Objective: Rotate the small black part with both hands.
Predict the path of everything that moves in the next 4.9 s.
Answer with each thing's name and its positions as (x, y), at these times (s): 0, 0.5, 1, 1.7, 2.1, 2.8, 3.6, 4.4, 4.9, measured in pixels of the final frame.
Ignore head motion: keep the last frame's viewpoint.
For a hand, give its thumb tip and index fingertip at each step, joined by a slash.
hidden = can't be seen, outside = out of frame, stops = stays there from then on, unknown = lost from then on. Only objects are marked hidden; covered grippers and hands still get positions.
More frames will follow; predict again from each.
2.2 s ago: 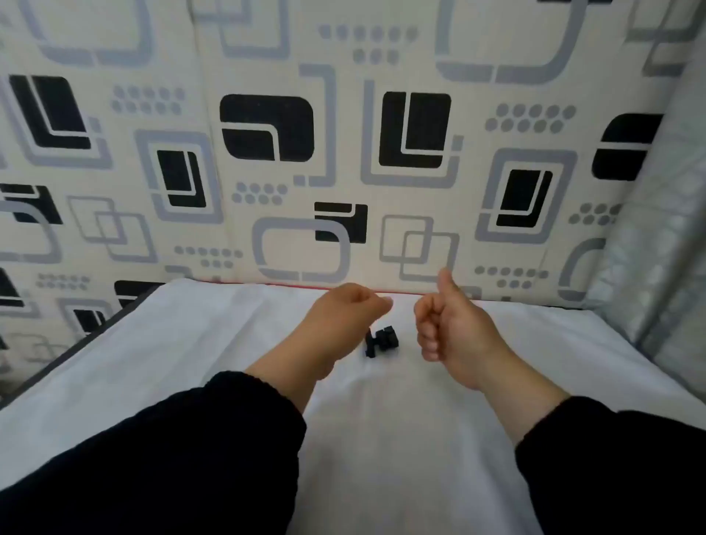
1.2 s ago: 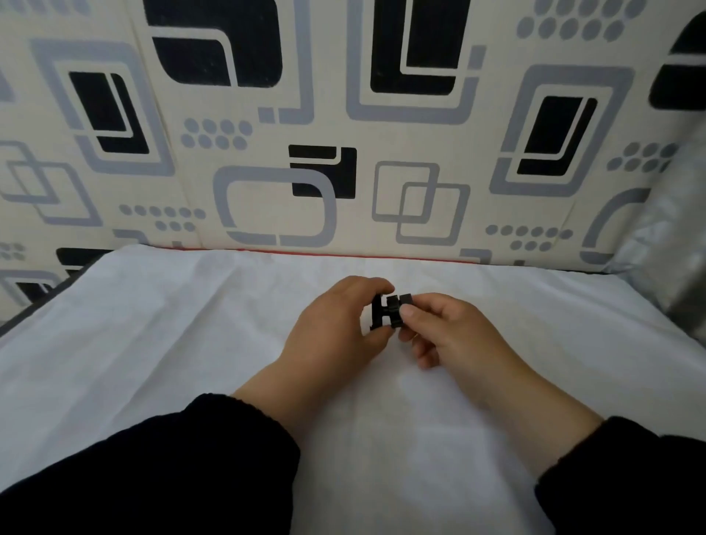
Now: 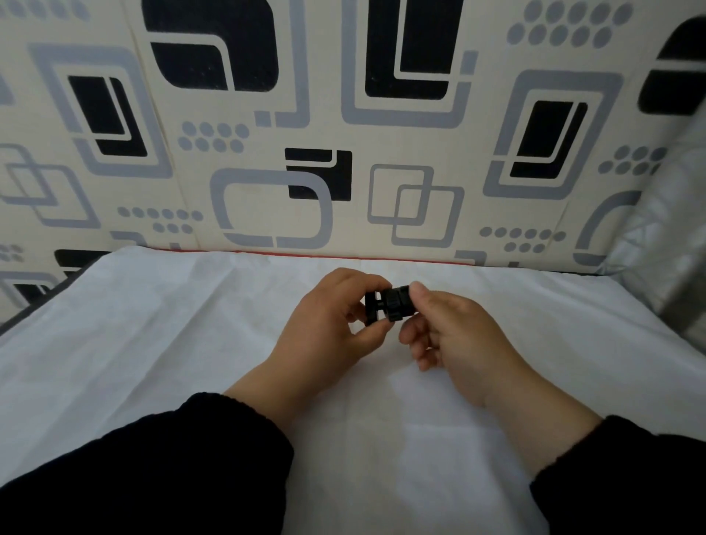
left hand: (387, 321)/(392, 290) (389, 321)/(392, 293) (391, 316)/(394, 296) (389, 320)/(391, 296) (393, 317)/(390, 307) (392, 318)/(389, 308) (390, 319)/(386, 305) stops
right hand: (409, 283)/(391, 307) (412, 286)/(393, 296) (402, 316)/(392, 283) (405, 292)/(390, 304) (402, 321)/(390, 289) (407, 324)/(387, 286) (408, 293)/(391, 292) (409, 287)/(396, 314) (403, 298)/(393, 291)

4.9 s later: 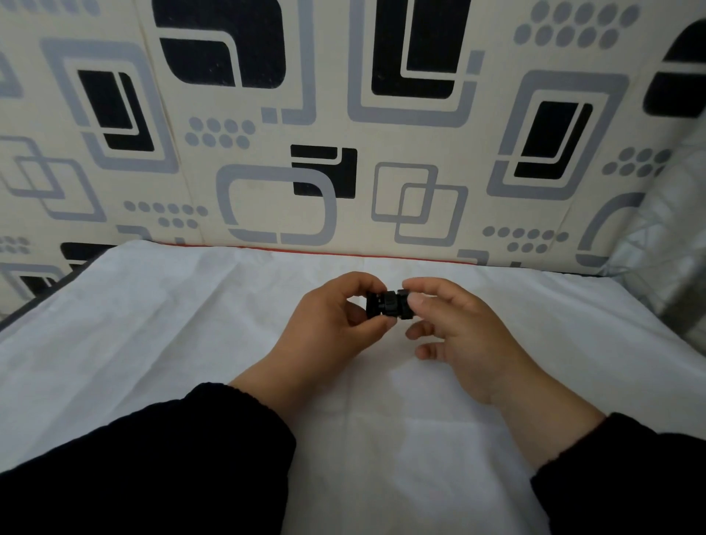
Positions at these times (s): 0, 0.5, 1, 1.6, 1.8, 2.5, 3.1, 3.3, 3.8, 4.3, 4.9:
right hand: (406, 294)/(396, 287) (404, 317)/(393, 289) (402, 315)/(393, 290) (405, 299)/(395, 297) (401, 312)/(393, 285) (402, 317)/(396, 285) (399, 312)/(392, 293) (405, 319)/(394, 289) (401, 319)/(393, 292) (401, 309)/(393, 294) (401, 310)/(393, 291)

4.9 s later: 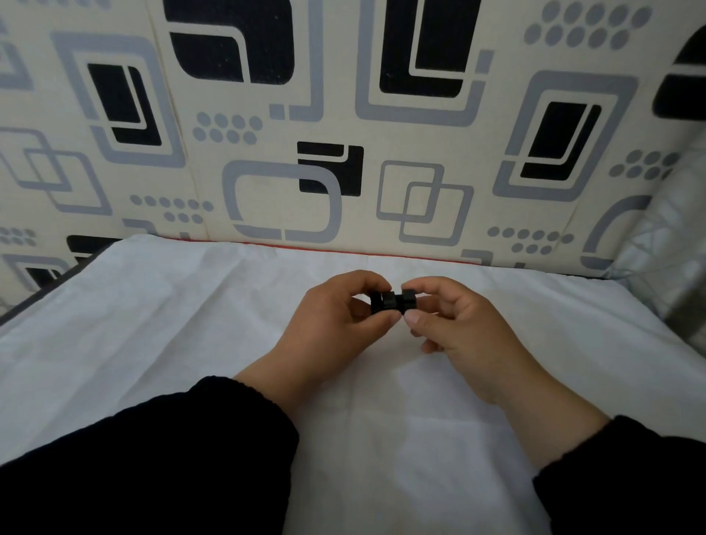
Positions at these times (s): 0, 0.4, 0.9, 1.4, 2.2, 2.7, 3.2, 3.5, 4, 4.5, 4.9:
left hand: (397, 313)/(394, 296) (395, 319)/(400, 293) (395, 318)/(398, 293) (398, 316)/(396, 292) (397, 316)/(404, 289) (396, 318)/(404, 291) (401, 319)/(400, 289) (406, 317)/(399, 280) (410, 326)/(406, 293) (402, 333)/(407, 298) (405, 320)/(389, 312)
right hand: (405, 308)/(398, 289) (410, 295)/(398, 302) (409, 300)/(399, 293) (403, 305)/(401, 286) (414, 287)/(399, 305) (412, 289)/(398, 296) (405, 303)/(398, 286) (403, 308)/(396, 292) (403, 324)/(392, 290) (406, 298)/(394, 305) (404, 314)/(397, 293)

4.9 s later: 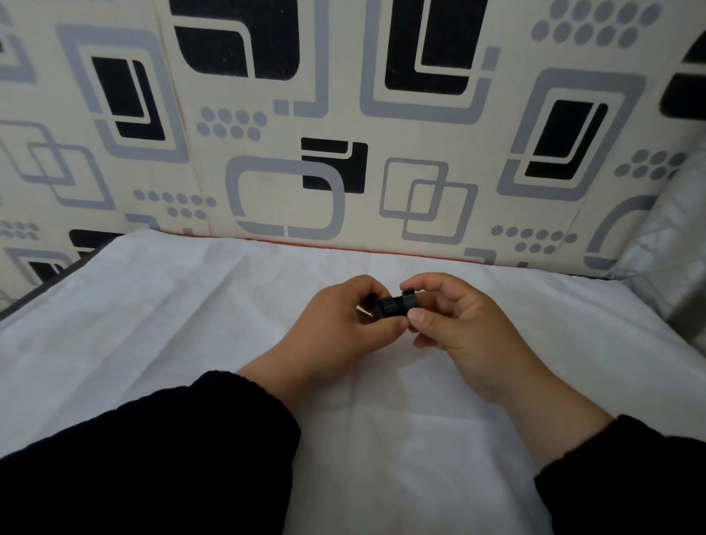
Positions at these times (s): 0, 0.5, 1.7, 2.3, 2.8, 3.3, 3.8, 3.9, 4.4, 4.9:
left hand: (408, 318)/(392, 310) (412, 328)/(402, 304) (407, 318)/(395, 300) (412, 323)/(399, 304) (404, 321)/(392, 304) (406, 321)/(399, 303) (402, 322)/(396, 300) stops

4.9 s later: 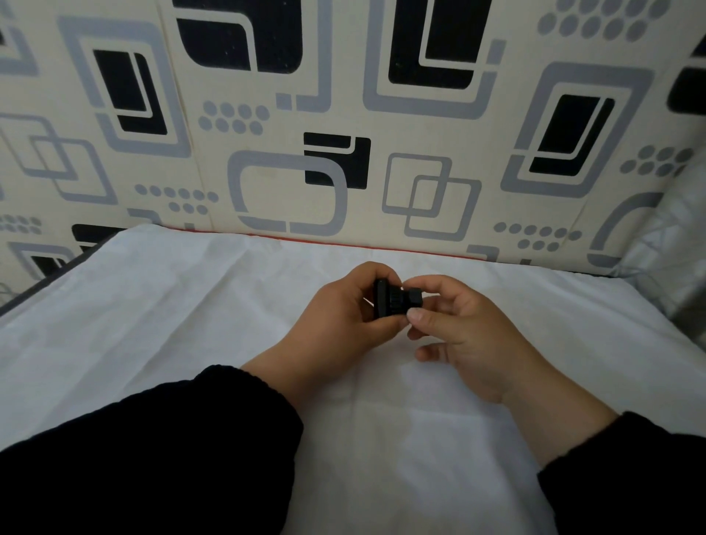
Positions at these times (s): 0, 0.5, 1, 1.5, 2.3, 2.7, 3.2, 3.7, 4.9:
right hand: (402, 309)/(398, 287) (404, 306)/(402, 284) (406, 303)/(403, 285) (405, 304)/(400, 289) (408, 298)/(399, 301) (414, 284)/(398, 308) (422, 277)/(401, 306) (410, 290)/(403, 293) (411, 299)/(406, 290)

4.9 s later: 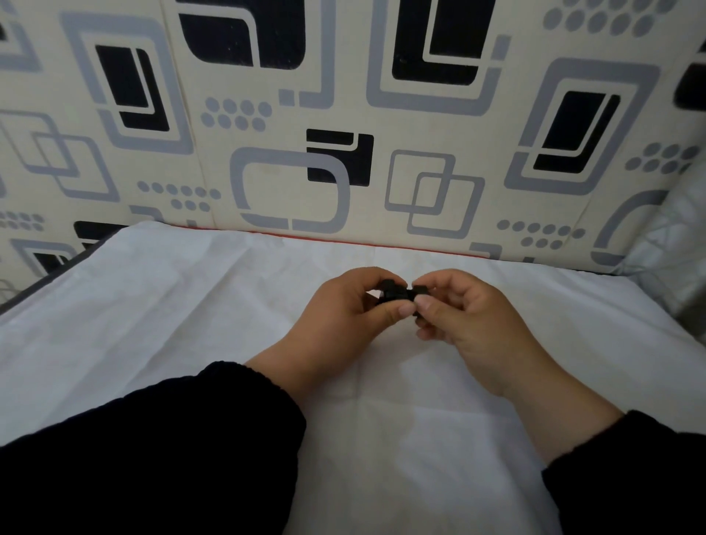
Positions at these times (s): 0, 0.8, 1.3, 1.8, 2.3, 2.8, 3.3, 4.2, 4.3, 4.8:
small black plastic part: (402, 295) (399, 303) (397, 310) (395, 308) (395, 307) (398, 310) stops
left hand: (412, 302)/(408, 291) (397, 277)/(398, 300) (400, 279)/(402, 308) (395, 272)/(398, 305) (392, 270)/(400, 302) (399, 283)/(401, 304) stops
right hand: (414, 296)/(410, 287) (413, 289)/(404, 288) (411, 289)/(394, 305) (404, 309)/(407, 277) (406, 297)/(404, 286) (410, 298)/(403, 289) (412, 291)/(399, 298) (403, 308)/(404, 285) (411, 291)/(398, 301) (407, 296)/(403, 292)

